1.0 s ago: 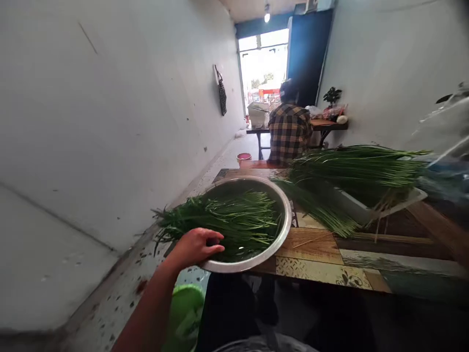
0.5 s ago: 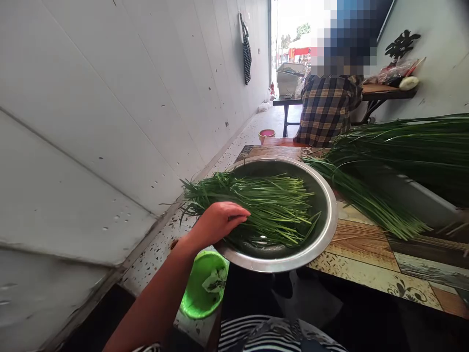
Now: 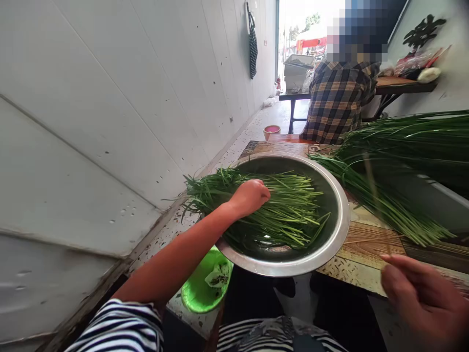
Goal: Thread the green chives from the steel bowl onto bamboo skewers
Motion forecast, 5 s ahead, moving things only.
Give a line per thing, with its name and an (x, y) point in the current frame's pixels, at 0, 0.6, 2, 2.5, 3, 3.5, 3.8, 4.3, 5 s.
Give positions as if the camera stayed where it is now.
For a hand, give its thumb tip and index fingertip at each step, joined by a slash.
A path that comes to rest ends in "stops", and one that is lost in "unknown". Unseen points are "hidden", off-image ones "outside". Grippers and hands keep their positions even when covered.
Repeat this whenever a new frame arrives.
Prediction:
bamboo skewer: (378, 203) (328, 219) hidden (386, 204) (319, 170) (319, 162) (321, 160) (321, 170) (312, 167)
large bunch of green chives: (260, 209) (260, 209) (260, 209) (260, 209) (259, 202) (264, 189) (260, 187) (254, 184) (254, 184)
left hand: (266, 197)/(270, 201) (263, 185)/(262, 186) (190, 333)/(197, 314) (204, 244)/(212, 224) (269, 237)/(297, 201) (274, 183)/(276, 173) (275, 194)/(280, 166) (310, 153)/(307, 160) (298, 170)/(299, 174)
right hand: (371, 262)/(371, 254) (346, 274)/(337, 263) unknown

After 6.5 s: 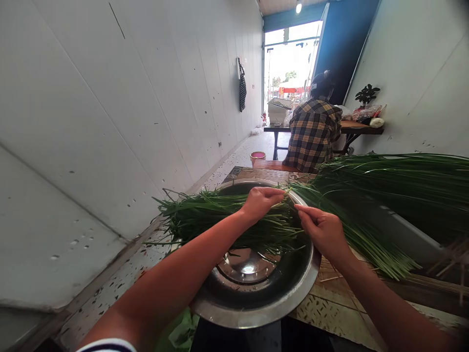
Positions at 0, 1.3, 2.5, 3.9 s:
bamboo skewer: (291, 199) (294, 200) (295, 211) (295, 210)
left hand: (286, 198)/(287, 194) (289, 201)/(295, 201) (284, 202)/(284, 201) (279, 204)/(283, 206)
right hand: (299, 211)/(292, 209) (300, 210)/(294, 212) (307, 225)/(300, 218) (306, 225)/(300, 220)

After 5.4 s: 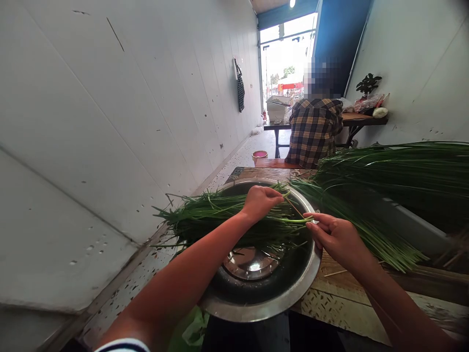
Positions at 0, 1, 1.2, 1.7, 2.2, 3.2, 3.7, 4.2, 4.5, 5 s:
left hand: (284, 199)/(283, 198) (301, 217)/(307, 218) (280, 200)/(283, 201) (273, 207)/(277, 208) (283, 201)/(286, 197) (285, 198)/(285, 197) (285, 198)/(285, 197) (286, 200)/(287, 197) (286, 201)/(288, 199) (293, 212)/(301, 213)
right hand: (307, 223)/(301, 218) (309, 219)/(305, 208) (307, 221)/(302, 216) (307, 222)/(302, 218) (307, 222)/(301, 218) (307, 222)/(302, 216) (307, 222)/(302, 216) (308, 221)/(302, 216) (308, 221)/(303, 216) (308, 221)/(304, 210)

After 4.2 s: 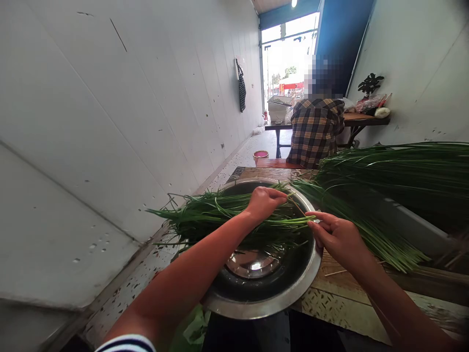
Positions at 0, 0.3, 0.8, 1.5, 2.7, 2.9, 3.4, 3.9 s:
left hand: (287, 199)/(288, 197) (287, 201)/(289, 198) (294, 212)/(302, 213) (268, 204)/(270, 205) (285, 200)/(285, 200) stops

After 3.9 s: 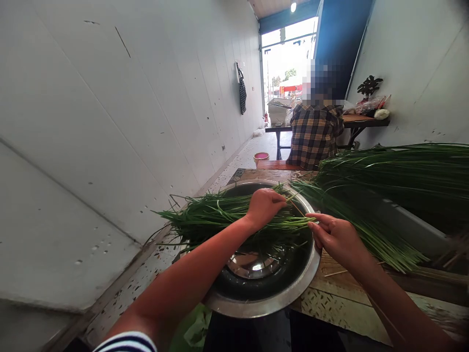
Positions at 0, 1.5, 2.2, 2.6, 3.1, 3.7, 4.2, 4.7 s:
left hand: (286, 204)/(288, 202) (248, 188)/(250, 188) (274, 201)/(277, 203) (283, 201)/(285, 202) stops

